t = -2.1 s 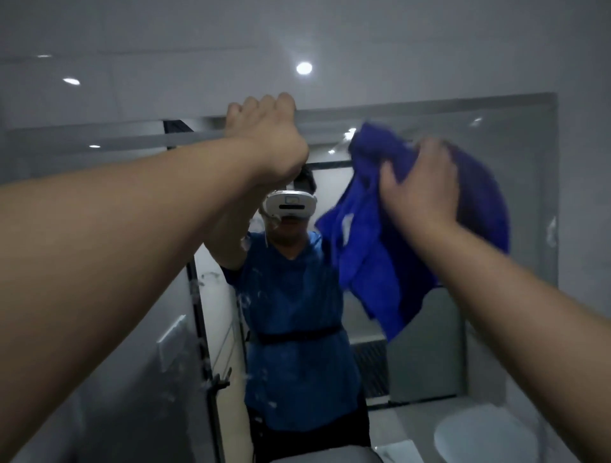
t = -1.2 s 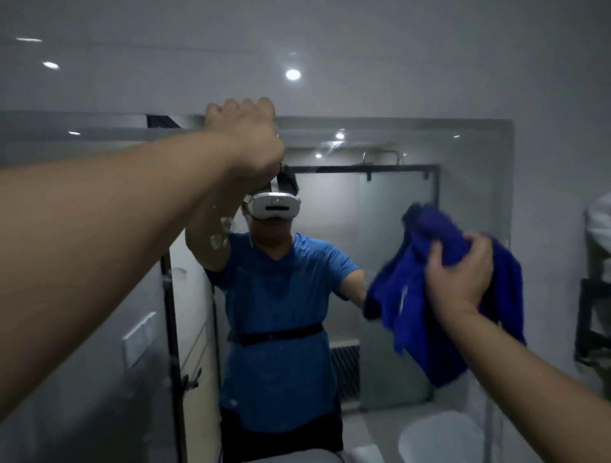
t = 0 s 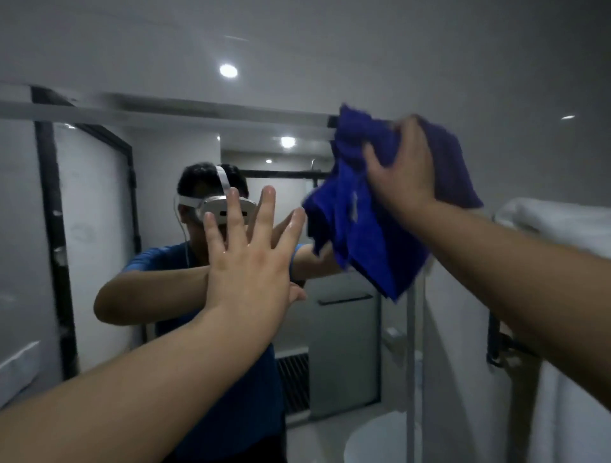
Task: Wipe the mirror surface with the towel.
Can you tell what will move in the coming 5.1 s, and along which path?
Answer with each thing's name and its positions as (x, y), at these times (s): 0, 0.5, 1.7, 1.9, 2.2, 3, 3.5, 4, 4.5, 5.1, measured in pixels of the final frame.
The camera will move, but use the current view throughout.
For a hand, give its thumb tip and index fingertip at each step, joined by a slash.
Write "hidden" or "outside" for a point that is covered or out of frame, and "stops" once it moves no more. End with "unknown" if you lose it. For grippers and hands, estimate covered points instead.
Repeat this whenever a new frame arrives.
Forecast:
blue towel: (387, 191) (348, 299) (255, 308) (244, 290) (138, 204) outside outside outside (142, 321) outside
left hand: (314, 287)/(299, 199) (306, 308)/(295, 220) (265, 329)/(244, 257) (241, 302)/(229, 243) (132, 208)/(106, 141) outside outside outside (179, 338)/(157, 272) outside
right hand: (367, 141)/(385, 138) (330, 277)/(345, 257) (262, 221)/(260, 251) (249, 157)/(250, 172) (171, 136)/(165, 83) (95, 212)/(96, 203) (95, 202)/(114, 222) (215, 265)/(220, 258) (215, 266)/(218, 261) (231, 273)/(225, 263)

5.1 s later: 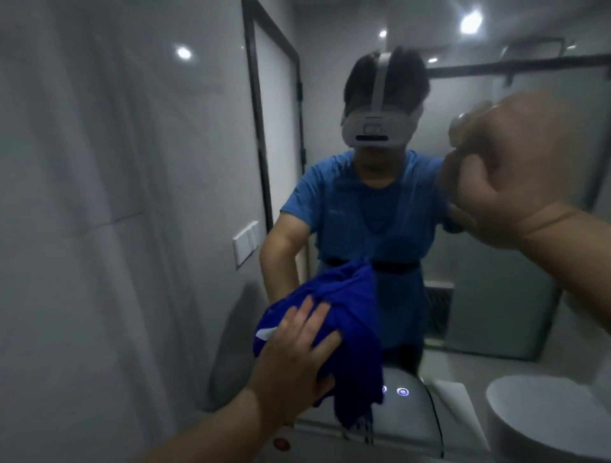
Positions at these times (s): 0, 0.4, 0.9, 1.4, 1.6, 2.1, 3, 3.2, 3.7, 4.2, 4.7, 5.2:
blue towel: (329, 329) (221, 173) (310, 272) (347, 139) (364, 279) (339, 118) outside (416, 44) (162, 75) outside outside outside
left hand: (329, 375)/(334, 335) (243, 163)/(188, 157) (307, 307)/(303, 255) (390, 187)/(337, 129) (365, 322)/(366, 261) (367, 116)/(304, 70) outside (432, 61)/outside (200, 94)/(195, 102) outside outside outside
right hand: (473, 158)/(467, 145) (459, 137)/(455, 138) (481, 123)/(463, 142) (480, 125)/(463, 141) (487, 121)/(466, 145) (466, 133)/(466, 144) (465, 157)/(465, 136) (474, 149)/(473, 145) (470, 145)/(464, 151) (441, 140)/(439, 135) (507, 60)/(509, 49) (516, 57)/(512, 58)

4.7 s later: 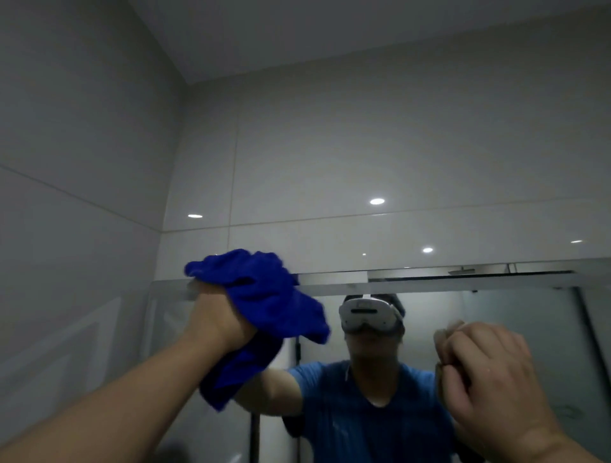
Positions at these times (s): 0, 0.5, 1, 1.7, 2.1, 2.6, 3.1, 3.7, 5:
blue towel: (258, 310) (228, 305) (144, 307) (196, 298) (195, 301) (363, 290) (217, 293) (454, 294) (584, 284)
left hand: (276, 298)/(261, 294) (237, 273)/(226, 286) (194, 300)/(179, 310) (192, 258)/(198, 256) (203, 269)/(197, 270) (402, 267)/(373, 254) (236, 259)/(219, 276) (508, 266)/(463, 261) (470, 281)/(457, 267)
right hand: (453, 368)/(452, 360) (459, 365)/(457, 362) (455, 364)/(453, 361) (452, 361)/(453, 363) (445, 369)/(448, 360) (464, 369)/(467, 364) (583, 326)/(568, 290) outside (554, 258)/(575, 235)

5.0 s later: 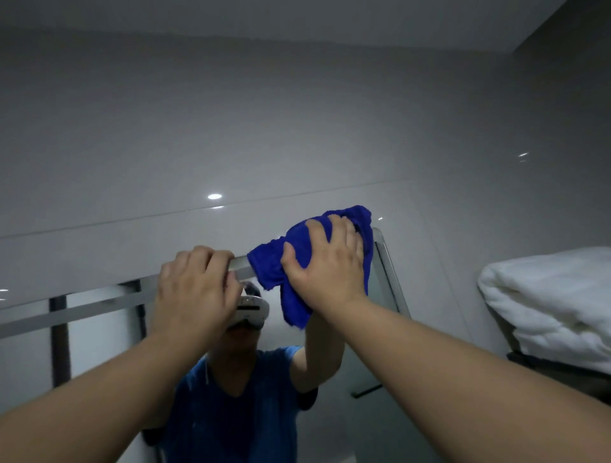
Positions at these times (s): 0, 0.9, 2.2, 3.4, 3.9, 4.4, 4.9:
blue towel: (313, 260) (301, 297) (372, 273) (382, 293) outside (415, 381) outside
left hand: (230, 274)/(226, 261) (221, 272)/(219, 266) outside/(311, 357) outside/(309, 372) outside/(315, 373) stops
right hand: (289, 243)/(310, 222) (290, 321)/(296, 279) (357, 278)/(389, 251) (381, 296)/(410, 275) outside (406, 386)/(430, 362) outside

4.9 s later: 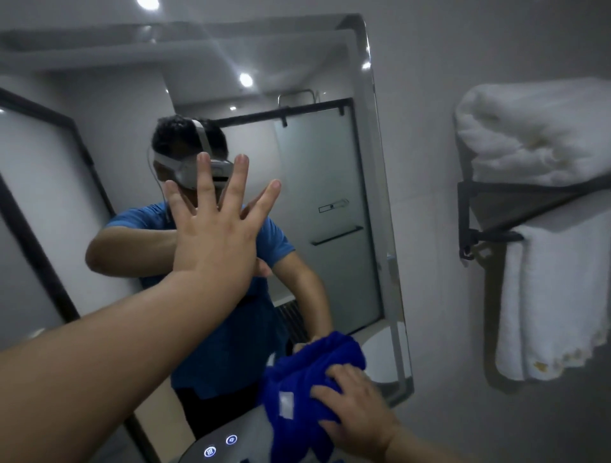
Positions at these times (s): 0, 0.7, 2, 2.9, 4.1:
blue towel: (310, 391) (277, 250) outside outside outside
left hand: (284, 266)/(275, 174) (233, 266)/(248, 210) outside outside outside
right hand: (321, 428)/(314, 395) (260, 257)/(289, 230) outside outside outside

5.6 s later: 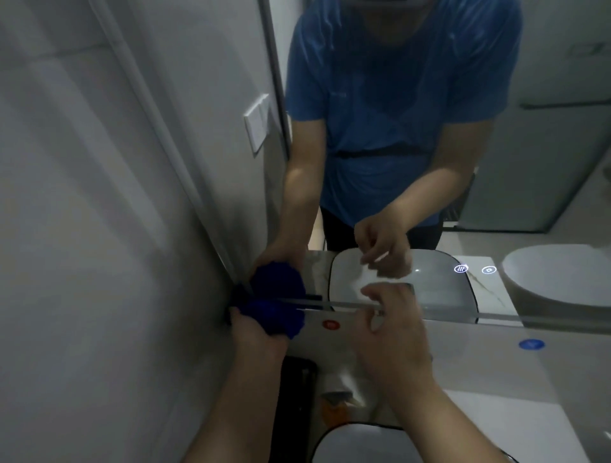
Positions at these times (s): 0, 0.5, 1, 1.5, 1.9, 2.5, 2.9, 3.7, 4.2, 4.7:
blue towel: (269, 310) (298, 311) (340, 316) (309, 317) (263, 310) (346, 313) (365, 318) (343, 314) (266, 310) (339, 317)
left hand: (240, 300)/(257, 301) (283, 310)/(298, 304) (313, 305)/(328, 297) (311, 315)/(317, 301) (257, 304)/(254, 306) (326, 303)/(350, 308) (354, 302)/(377, 305) (331, 297)/(352, 311) (253, 292)/(268, 295) (328, 304)/(338, 308)
right hand: (366, 308)/(359, 295) (388, 321)/(381, 297) (394, 325)/(395, 297) (410, 335)/(394, 309) (398, 327)/(395, 308) (393, 323)/(393, 308) (396, 327)/(396, 318) (395, 325)/(396, 317) (395, 325)/(391, 311) (414, 338)/(400, 325)

